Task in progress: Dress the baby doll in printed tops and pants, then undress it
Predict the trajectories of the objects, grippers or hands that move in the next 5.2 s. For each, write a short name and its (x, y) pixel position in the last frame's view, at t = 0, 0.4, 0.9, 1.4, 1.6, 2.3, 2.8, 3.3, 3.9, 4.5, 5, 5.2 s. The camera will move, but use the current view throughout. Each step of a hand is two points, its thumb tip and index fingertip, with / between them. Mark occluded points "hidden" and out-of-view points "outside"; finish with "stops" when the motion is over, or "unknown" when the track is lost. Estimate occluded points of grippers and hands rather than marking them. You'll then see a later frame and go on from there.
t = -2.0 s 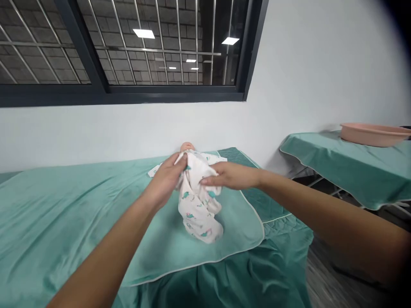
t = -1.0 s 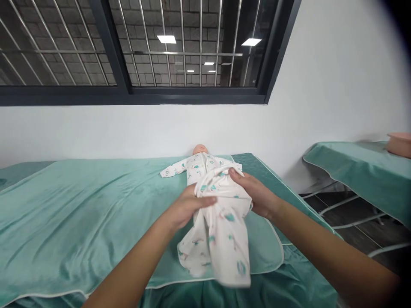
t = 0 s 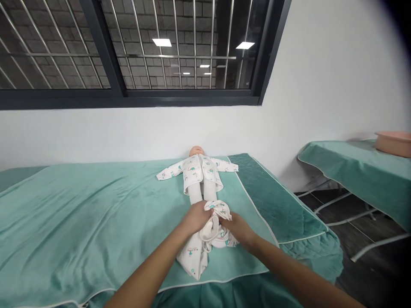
white printed baby pants: (205, 233) (207, 231) (205, 218) (204, 207) (204, 204) (200, 204) (200, 203) (201, 200) (202, 201) (202, 199) stops
left hand: (213, 208)/(213, 209) (217, 208)/(219, 210) (210, 200)/(212, 190) (204, 181)/(209, 176) (204, 182)/(205, 177) (198, 182)/(201, 183) (196, 185)/(195, 179) (203, 190)/(203, 181) (204, 189)/(203, 186) (201, 185)/(200, 181) (198, 183)/(196, 184) (198, 182)/(198, 181)
right hand: (218, 217)/(216, 216) (221, 210)/(216, 209) (226, 192)/(221, 194) (221, 184)/(222, 187) (221, 186)/(219, 181) (207, 173)/(215, 179) (199, 187)/(202, 189) (206, 177)/(210, 181) (206, 177)/(207, 178) (203, 178)/(200, 180) (202, 193)/(198, 191) (201, 183)/(198, 183)

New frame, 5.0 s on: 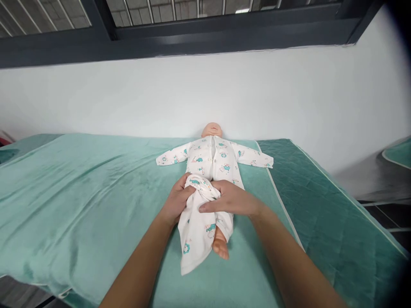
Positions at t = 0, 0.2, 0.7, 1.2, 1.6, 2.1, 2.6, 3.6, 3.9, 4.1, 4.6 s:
white printed baby pants: (202, 216) (203, 211) (203, 208) (204, 229) (207, 238) (204, 242) (206, 245) (209, 241) (209, 236) (204, 232) (200, 213)
left hand: (199, 184)/(197, 184) (198, 186)/(202, 180) (199, 189)/(198, 181) (191, 219)/(199, 212) (190, 253)/(192, 239) (183, 260)/(191, 249) (198, 261)/(205, 252) (190, 245)/(194, 246) (186, 224)/(189, 224) (183, 217)/(186, 216) (185, 189)/(187, 189)
right hand: (201, 210)/(197, 200) (203, 188)/(199, 185) (205, 199)/(199, 193) (205, 208)/(206, 207) (206, 215)/(202, 212) (204, 220)/(203, 212) (209, 218)/(205, 215) (212, 215)/(206, 213) (215, 213)/(206, 212) (212, 212)/(206, 211) (208, 204)/(205, 201)

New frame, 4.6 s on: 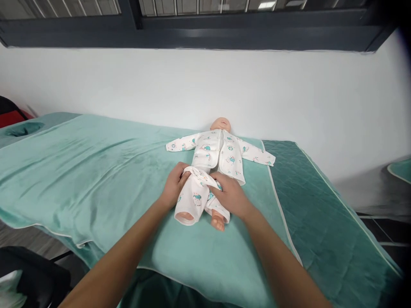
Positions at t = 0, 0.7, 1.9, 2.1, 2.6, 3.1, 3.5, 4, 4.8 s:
white printed baby top: (220, 151) (217, 149) (215, 154) (214, 153) (214, 153) (212, 146) stops
left hand: (190, 170)/(192, 171) (181, 165)/(187, 178) (167, 149)/(166, 149) (168, 148)/(168, 149) (175, 157)/(175, 146) (199, 182)/(204, 181) (198, 169)/(197, 172) (194, 158)/(192, 166) (194, 179)/(192, 175)
right hand: (210, 185)/(207, 182) (229, 170)/(230, 168) (272, 166)/(274, 170) (263, 174)/(269, 173) (256, 172)/(256, 167) (222, 186)/(226, 188) (219, 194)/(221, 187) (223, 181)/(229, 183) (222, 185)/(224, 181)

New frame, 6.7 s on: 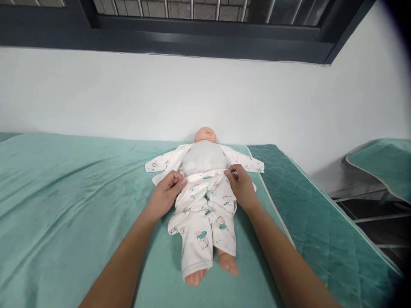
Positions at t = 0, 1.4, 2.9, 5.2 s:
left hand: (185, 180)/(181, 186) (185, 159)/(182, 164) (184, 176)/(183, 176) (186, 175)/(189, 169)
right hand: (227, 173)/(228, 173) (223, 160)/(224, 163) (227, 177)/(226, 178) (220, 172)/(219, 171)

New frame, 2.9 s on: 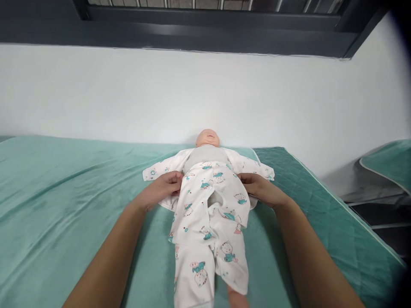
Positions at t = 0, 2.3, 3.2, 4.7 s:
left hand: (186, 186)/(185, 186) (189, 185)/(191, 177) (191, 184)/(191, 175) (195, 167)/(198, 165)
right hand: (236, 188)/(233, 188) (227, 181)/(226, 179) (232, 179)/(230, 174) (223, 169)/(225, 166)

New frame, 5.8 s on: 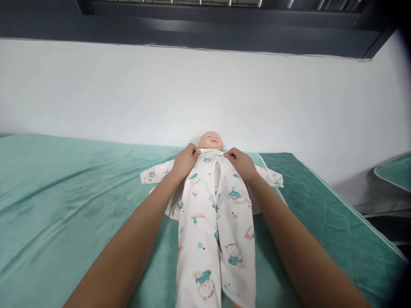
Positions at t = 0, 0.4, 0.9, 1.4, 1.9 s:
left hand: (199, 152)/(198, 154) (200, 155)/(206, 152) (187, 177)/(194, 165) (188, 180)/(193, 178) (197, 188)/(198, 176)
right hand: (226, 154)/(226, 159) (227, 156)/(222, 155) (240, 179)/(235, 178) (234, 171)/(228, 172) (234, 183)/(229, 173)

